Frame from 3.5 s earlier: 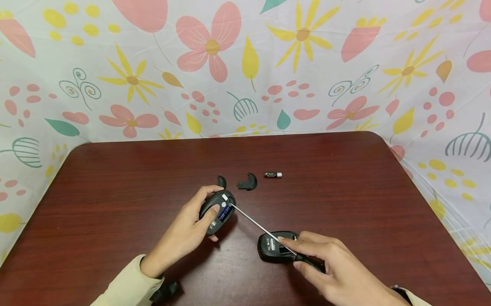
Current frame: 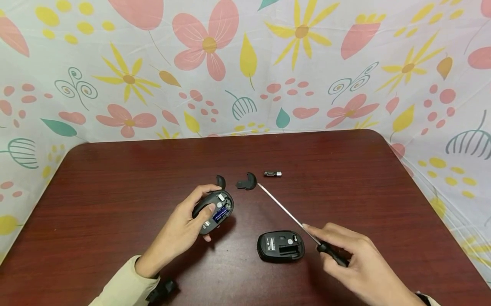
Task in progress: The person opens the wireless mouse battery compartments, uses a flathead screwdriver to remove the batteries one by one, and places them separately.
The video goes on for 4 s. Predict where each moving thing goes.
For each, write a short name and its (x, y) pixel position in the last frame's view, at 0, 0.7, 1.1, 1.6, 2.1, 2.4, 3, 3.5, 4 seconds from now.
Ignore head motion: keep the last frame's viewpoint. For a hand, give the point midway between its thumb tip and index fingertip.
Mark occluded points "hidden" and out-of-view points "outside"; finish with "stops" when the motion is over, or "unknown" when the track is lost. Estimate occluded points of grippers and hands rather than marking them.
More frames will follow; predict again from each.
black wireless mouse: (214, 212) (212, 212) (211, 212) (212, 213) (211, 213) (213, 214) (216, 216) (226, 222) (227, 224)
flathead screwdriver with black and yellow handle: (314, 239) (338, 220) (339, 213) stops
blue AA battery: (220, 214) (218, 215) (218, 216) (218, 215) (218, 216) (220, 216) (222, 219) (235, 227) (236, 229)
left hand: (228, 198) (226, 198) (224, 199) (224, 199) (224, 199) (225, 199) (229, 200) (242, 207) (244, 209)
right hand: (320, 242) (344, 224) (348, 219) (345, 219) (342, 218) (338, 211) (293, 212) (257, 227) (250, 228)

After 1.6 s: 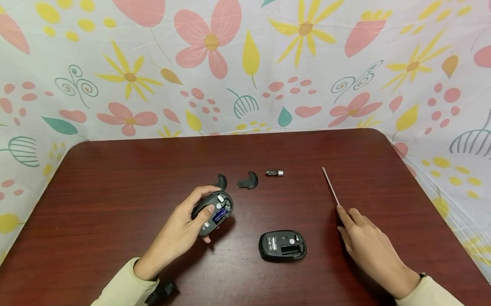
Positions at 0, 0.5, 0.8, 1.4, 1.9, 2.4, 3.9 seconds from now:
black wireless mouse: (213, 212) (213, 213) (215, 213) (218, 216) (228, 222) (229, 224) (221, 224)
blue AA battery: (220, 215) (220, 215) (221, 216) (224, 218) (237, 227) (238, 228) (264, 203)
left hand: (226, 198) (226, 199) (227, 198) (230, 199) (244, 207) (246, 209) (236, 210)
right hand: (347, 219) (344, 218) (341, 210) (296, 212) (259, 227) (253, 228) (281, 204)

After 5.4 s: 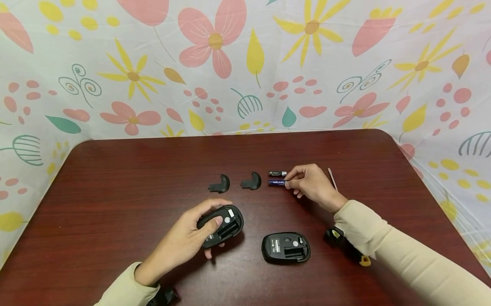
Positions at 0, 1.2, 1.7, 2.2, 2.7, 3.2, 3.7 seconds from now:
black wireless mouse: (221, 225) (221, 226) (220, 226) (220, 226) (219, 231) (222, 239) (224, 241)
left hand: (236, 212) (237, 213) (238, 216) (239, 227) (233, 232) (236, 241) (238, 241)
right hand: (293, 183) (293, 181) (294, 181) (296, 179) (301, 181) (305, 186) (308, 189)

